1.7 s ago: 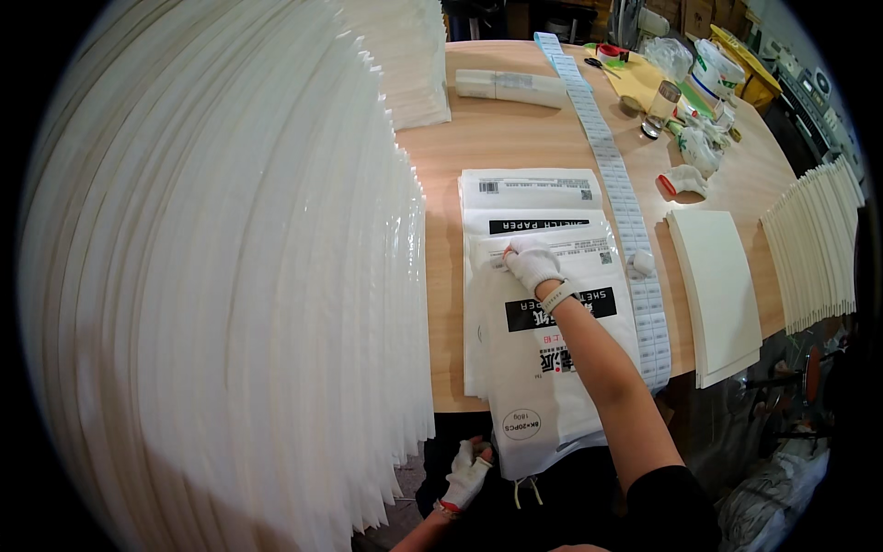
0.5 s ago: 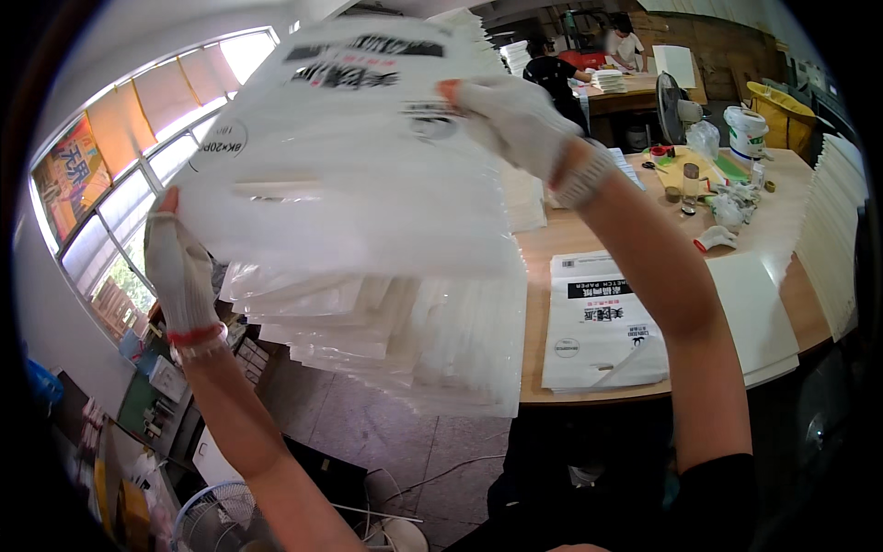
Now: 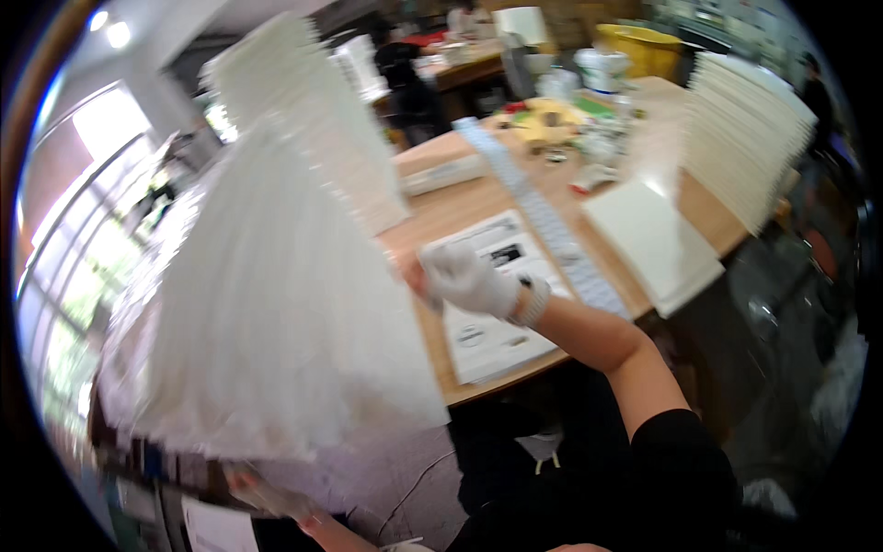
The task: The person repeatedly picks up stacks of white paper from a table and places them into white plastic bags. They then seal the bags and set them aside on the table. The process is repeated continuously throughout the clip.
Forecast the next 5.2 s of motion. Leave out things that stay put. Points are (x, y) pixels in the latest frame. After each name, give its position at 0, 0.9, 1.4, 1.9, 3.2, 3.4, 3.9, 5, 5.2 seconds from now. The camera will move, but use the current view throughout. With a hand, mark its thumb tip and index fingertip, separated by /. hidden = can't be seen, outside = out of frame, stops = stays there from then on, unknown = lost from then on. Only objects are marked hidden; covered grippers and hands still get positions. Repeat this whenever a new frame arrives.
white printed plastic bag: (499, 317) (499, 317) (499, 317) (489, 289) (526, 227) (547, 282) (528, 324) (522, 328) (522, 328)
stack of white paper sheets: (651, 246) (645, 289) (630, 305) (586, 340) (571, 268) hidden hidden hidden hidden
long strip of sticker labels: (538, 214) (538, 214) (538, 214) (538, 214) (538, 214) (538, 214) (538, 214) (553, 227) (541, 228)
left hand: (251, 471)/(243, 461) (633, 323)/(638, 323) (611, 391)/(598, 354) (516, 323)/(514, 329) (549, 345)/(536, 335) (575, 380)/(568, 372) (549, 413)/(547, 411) (608, 316)/(603, 325) (606, 319)/(605, 330)
right hand: (421, 270)/(413, 277) (655, 330)/(664, 328) (618, 363)/(624, 349) (609, 380)/(616, 367) (573, 318)/(580, 307) (583, 349)/(585, 337) (555, 380)/(552, 373) (642, 318)/(637, 316) (633, 307)/(628, 302)

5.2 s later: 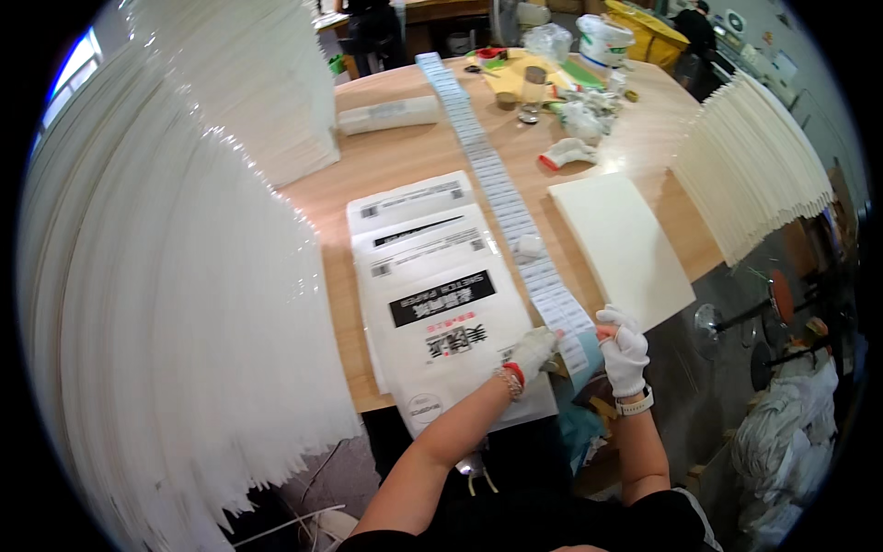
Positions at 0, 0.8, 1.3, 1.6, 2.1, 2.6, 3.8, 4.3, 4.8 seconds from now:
white printed plastic bag: (453, 331) (459, 331) (465, 332) (456, 335) (334, 292) (46, 261) hidden hidden hidden
white printed plastic bag: (410, 207) (410, 207) (410, 207) (410, 207) (410, 207) (410, 207) (410, 207) (410, 207) (437, 263)
stack of white paper sheets: (621, 248) (621, 248) (621, 248) (621, 248) (621, 248) (621, 248) (605, 330) (623, 322) (529, 367)
long strip of sticker labels: (504, 200) (499, 182) stops
left hand: (562, 332)/(558, 342) (400, 448)/(394, 443) (430, 443)/(427, 442) (419, 430)/(423, 425) outside unknown
right hand: (600, 332)/(596, 326) (399, 259)/(400, 261) (393, 270)/(399, 254) (459, 274)/(464, 253) (488, 323)/(480, 290) unknown

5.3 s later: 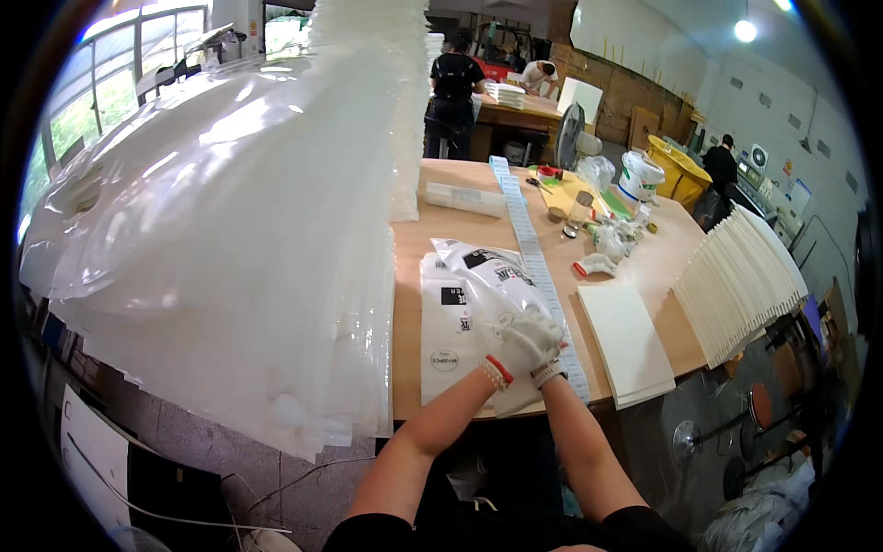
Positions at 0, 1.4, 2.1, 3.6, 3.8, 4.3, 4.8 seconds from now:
white printed plastic bag: (499, 293) (482, 377) (488, 373) (483, 383) (484, 387) (481, 375) (461, 174)
long strip of sticker labels: (533, 259) (533, 259) (546, 287) (536, 267) stops
left hand: (551, 341)/(552, 335) (430, 472)/(429, 468) (572, 404)/(570, 408) (420, 467)/(413, 463) (434, 465)/(426, 461) (463, 418)/(463, 407) (162, 440)/(137, 276)
right hand: (506, 353)/(516, 347) (533, 474)/(533, 468) (587, 413)/(590, 398) (447, 309)/(447, 312) (444, 312)/(444, 313) (532, 383)/(537, 377) (560, 220)/(540, 202)

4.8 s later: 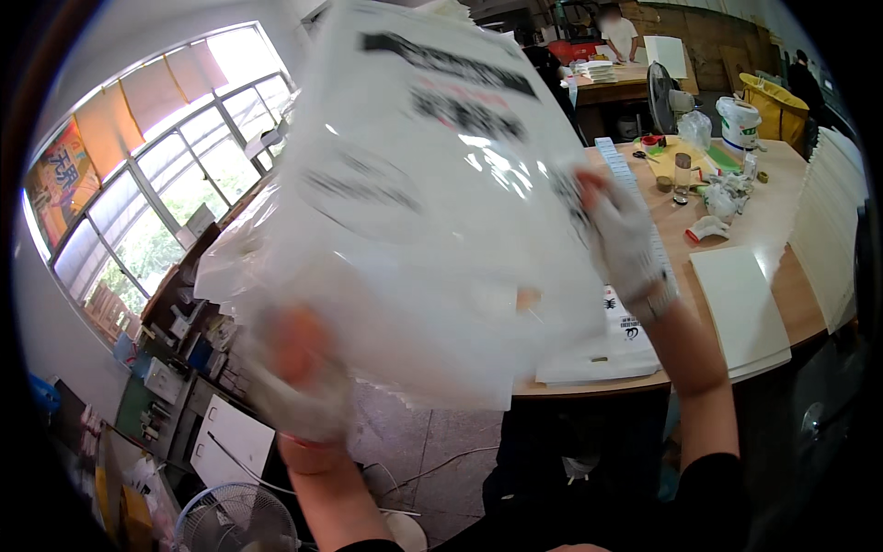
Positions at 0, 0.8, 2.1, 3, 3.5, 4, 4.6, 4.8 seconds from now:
white printed plastic bag: (614, 345) (614, 345) (614, 345) (555, 275) (590, 241) (596, 275) (611, 305) (619, 313)
stack of white paper sheets: (741, 310) (741, 310) (692, 371) (623, 361) (626, 314) (625, 324) (621, 344) hidden
left hand: (267, 327)/(264, 275) (420, 456)/(421, 454) (623, 398)/(622, 370) (633, 278)/(630, 274) (596, 359)/(584, 333) (593, 368)/(586, 358) (588, 410)/(592, 404) (606, 419)/(612, 416)
right hand: (576, 193)/(560, 182) (645, 349)/(646, 344) (683, 403)/(687, 393) (611, 349)/(622, 342) (629, 300)/(637, 297) (636, 329)/(641, 319) (620, 356)/(626, 338) (619, 373)/(623, 355)

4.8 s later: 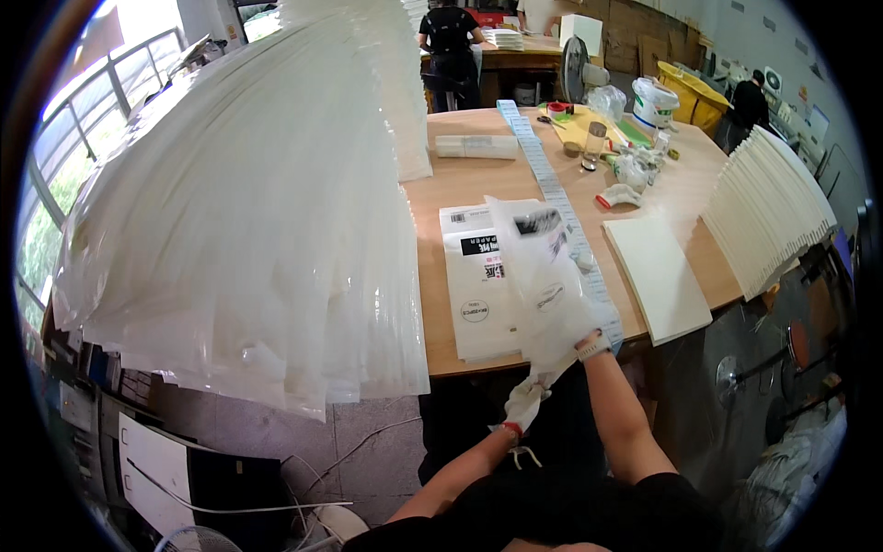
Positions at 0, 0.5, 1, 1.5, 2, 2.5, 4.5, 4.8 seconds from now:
white printed plastic bag: (545, 276) (519, 309) (520, 327) (521, 328) (521, 328) (515, 331) (220, 15) (135, 147)
long strip of sticker labels: (559, 204) (559, 204) (559, 204) (580, 224) (582, 227) (562, 204) stops
left hand: (535, 383)/(541, 379) (538, 396)/(537, 396) (472, 431)/(469, 427) (565, 376)/(564, 379) (608, 351)/(606, 354) (504, 402)/(500, 396) unknown
right hand: (546, 337)/(547, 318) (529, 370)/(527, 357) (590, 410)/(588, 408) (617, 353)/(626, 345) (629, 359)/(629, 353) (504, 274)/(501, 278) outside/(400, 8) (225, 21)/(239, 34)

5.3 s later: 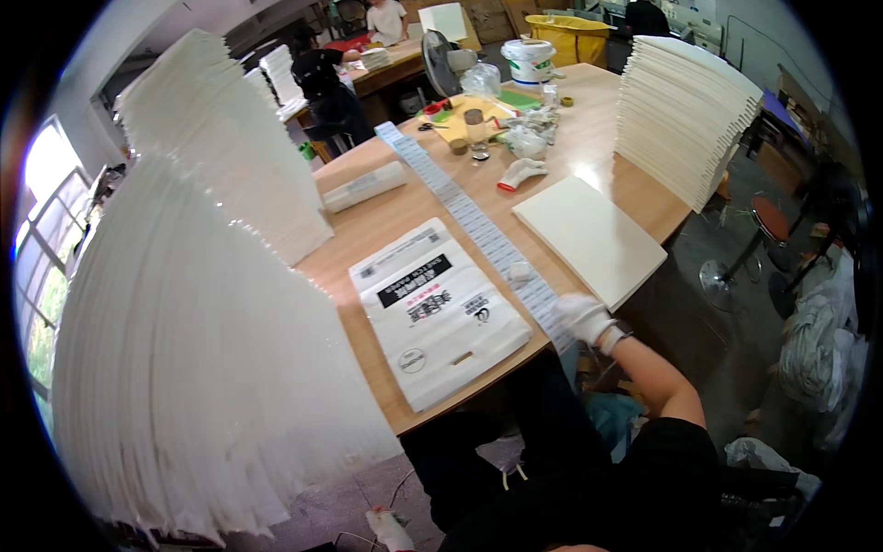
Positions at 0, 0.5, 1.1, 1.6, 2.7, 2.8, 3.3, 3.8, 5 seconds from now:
white printed plastic bag: (436, 309) (436, 309) (436, 309) (422, 311) (386, 293) (392, 299) (442, 252) (463, 314) (450, 350)
stack of white paper sheets: (589, 240) (584, 226) (580, 296) (551, 318) (530, 360) (536, 351) (515, 327) hidden hidden
left hand: (382, 509)/(382, 505) (543, 374)/(543, 371) (573, 386)/(560, 349) (455, 350)/(450, 357) (429, 290)/(431, 288) (473, 308)/(473, 299) (444, 336)/(423, 322) (501, 408)/(499, 409) (487, 423)/(485, 420)
right hand: (554, 316)/(553, 310) (608, 281)/(612, 280) (586, 356)/(580, 348) (582, 375)/(582, 360) (554, 380)/(566, 364) (544, 368)/(553, 351) (546, 365)/(543, 345) (502, 357)/(493, 335) (575, 334)/(579, 334)

